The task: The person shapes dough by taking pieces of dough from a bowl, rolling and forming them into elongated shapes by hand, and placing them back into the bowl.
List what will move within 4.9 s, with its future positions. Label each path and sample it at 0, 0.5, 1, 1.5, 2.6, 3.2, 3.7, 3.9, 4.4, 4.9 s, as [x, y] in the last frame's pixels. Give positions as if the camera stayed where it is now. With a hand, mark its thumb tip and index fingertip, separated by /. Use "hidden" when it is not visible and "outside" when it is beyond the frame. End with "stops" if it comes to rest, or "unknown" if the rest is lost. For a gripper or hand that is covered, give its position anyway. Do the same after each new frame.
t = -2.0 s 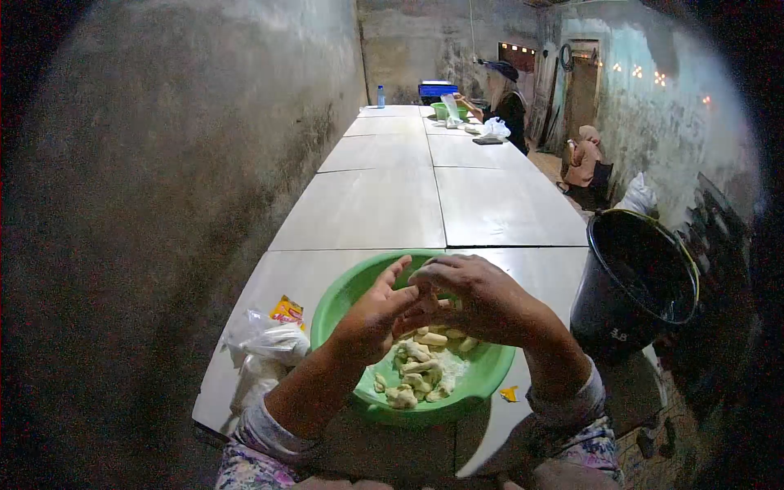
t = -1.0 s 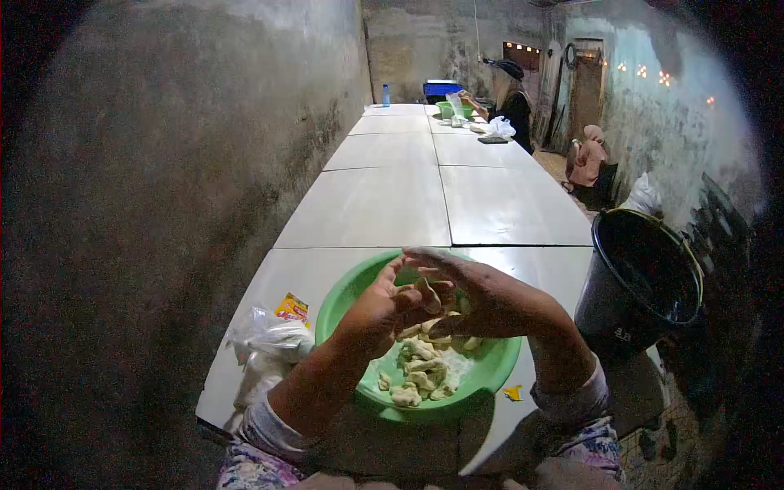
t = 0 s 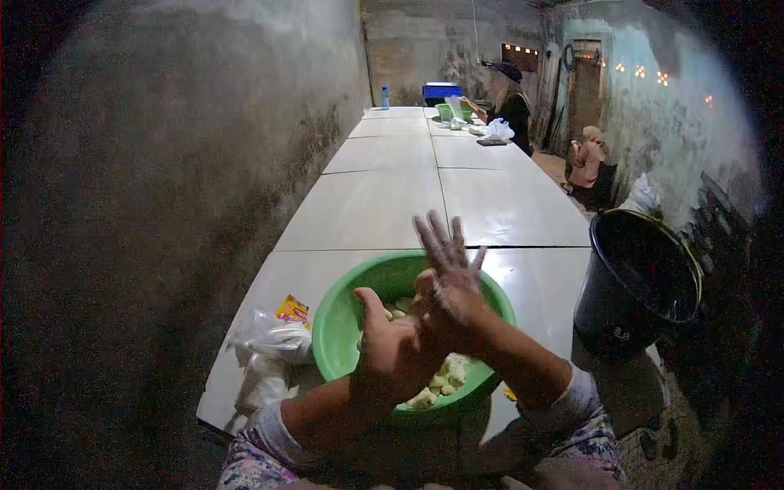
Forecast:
small rolled dough piece: [421, 304] [436, 313] [437, 328] hidden hidden hidden [439, 322] [437, 310] hidden hidden
left hand: [355, 282]/[449, 280] [370, 289]/[459, 283] [384, 288]/[457, 288] [399, 286]/[466, 288] [440, 334]/[457, 292] [369, 290]/[454, 282] [361, 293]/[448, 286] [330, 295]/[385, 275] [330, 267]/[374, 254] [350, 260]/[403, 251]
right hand: [398, 294]/[407, 227] [436, 251]/[436, 210] [457, 341]/[426, 301] [442, 352]/[405, 299] [356, 388]/[340, 312] [412, 285]/[419, 238] [436, 332]/[430, 303] [450, 316]/[444, 303] [446, 351]/[441, 344] [431, 366]/[406, 341]

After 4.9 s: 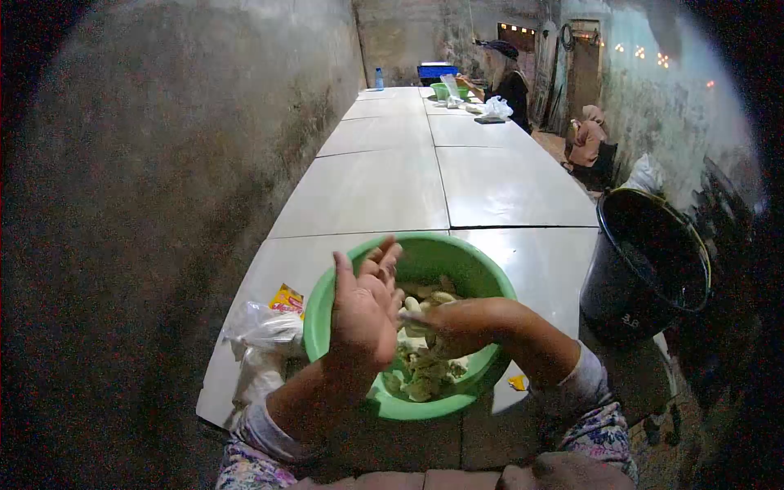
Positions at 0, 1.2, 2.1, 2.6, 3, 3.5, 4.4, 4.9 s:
large ragged dough lump: [426, 352] [424, 292] [436, 288] [421, 275] [423, 293] [413, 301] [354, 296] [428, 399]
small rolled dough piece: hidden hidden hidden hidden hidden hidden [475, 267] [453, 279]
left hand: [337, 246]/[396, 234] [444, 319]/[439, 290] [404, 314]/[392, 312] [426, 299]/[430, 246] [429, 311]/[419, 274] [419, 312]/[411, 288] [373, 300]/[350, 298] [359, 195]/[402, 184]
right hand: [431, 356]/[404, 329] [434, 281]/[434, 264] [455, 273]/[447, 249] [440, 287]/[431, 269] [433, 291]/[424, 281] [425, 300]/[426, 293] [492, 277]/[482, 263] [460, 284]/[437, 240]

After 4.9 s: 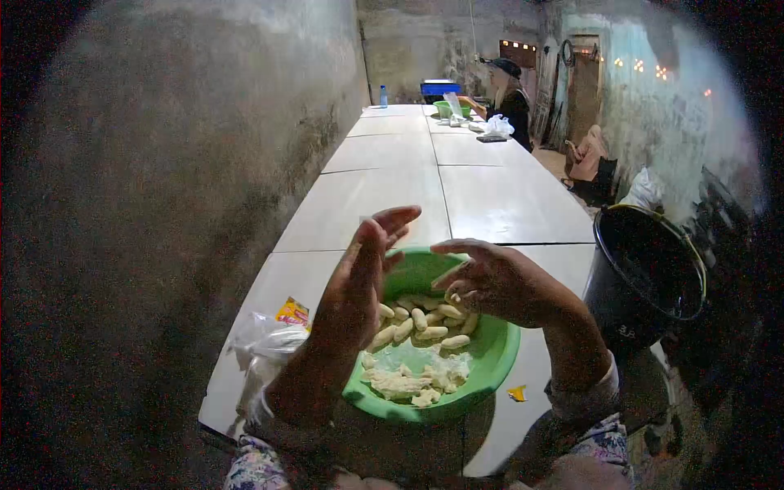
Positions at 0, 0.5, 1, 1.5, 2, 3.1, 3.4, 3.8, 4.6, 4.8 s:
small rolled dough piece: [454, 295] [441, 301] [419, 356] [438, 345] [425, 306] hidden hidden [419, 295] hidden hidden
left hand: [370, 217]/[408, 206] [390, 258]/[452, 256] [357, 314]/[426, 317] [380, 279]/[470, 289] [382, 254]/[449, 257] [413, 240]/[423, 240] [430, 245]/[431, 216] [418, 244]/[426, 207] [318, 291]/[523, 214] [321, 255]/[453, 175]
right hand: [461, 300]/[439, 258] [454, 278]/[442, 271] [440, 409]/[450, 400] [496, 352]/[499, 337] [443, 316]/[444, 297] [475, 335]/[476, 324] [477, 347]/[458, 327] [496, 250]/[507, 233] [658, 343]/[519, 149] [489, 327]/[447, 177]

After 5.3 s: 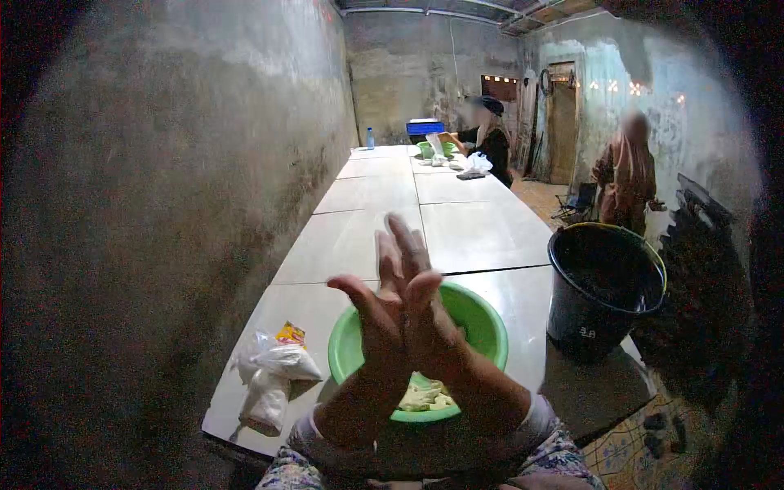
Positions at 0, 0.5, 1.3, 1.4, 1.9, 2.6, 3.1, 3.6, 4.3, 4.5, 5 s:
left hand: [325, 274]/[397, 230] [340, 272]/[418, 235] [384, 273]/[449, 265] [379, 269]/[441, 263] [367, 248]/[443, 252] [372, 250]/[438, 260] [373, 254]/[445, 253] [393, 263]/[424, 239] [389, 265]/[456, 257] [401, 264]/[454, 258] [432, 274]/[459, 265]
right hand: [427, 263]/[404, 225] [434, 273]/[426, 202] [439, 234]/[452, 207] [437, 268]/[434, 227] [423, 315]/[401, 249] [428, 306]/[401, 242] [425, 312]/[404, 236] [385, 278]/[387, 226] [448, 226]/[464, 191] [469, 241]/[465, 205] [450, 315]/[428, 261]

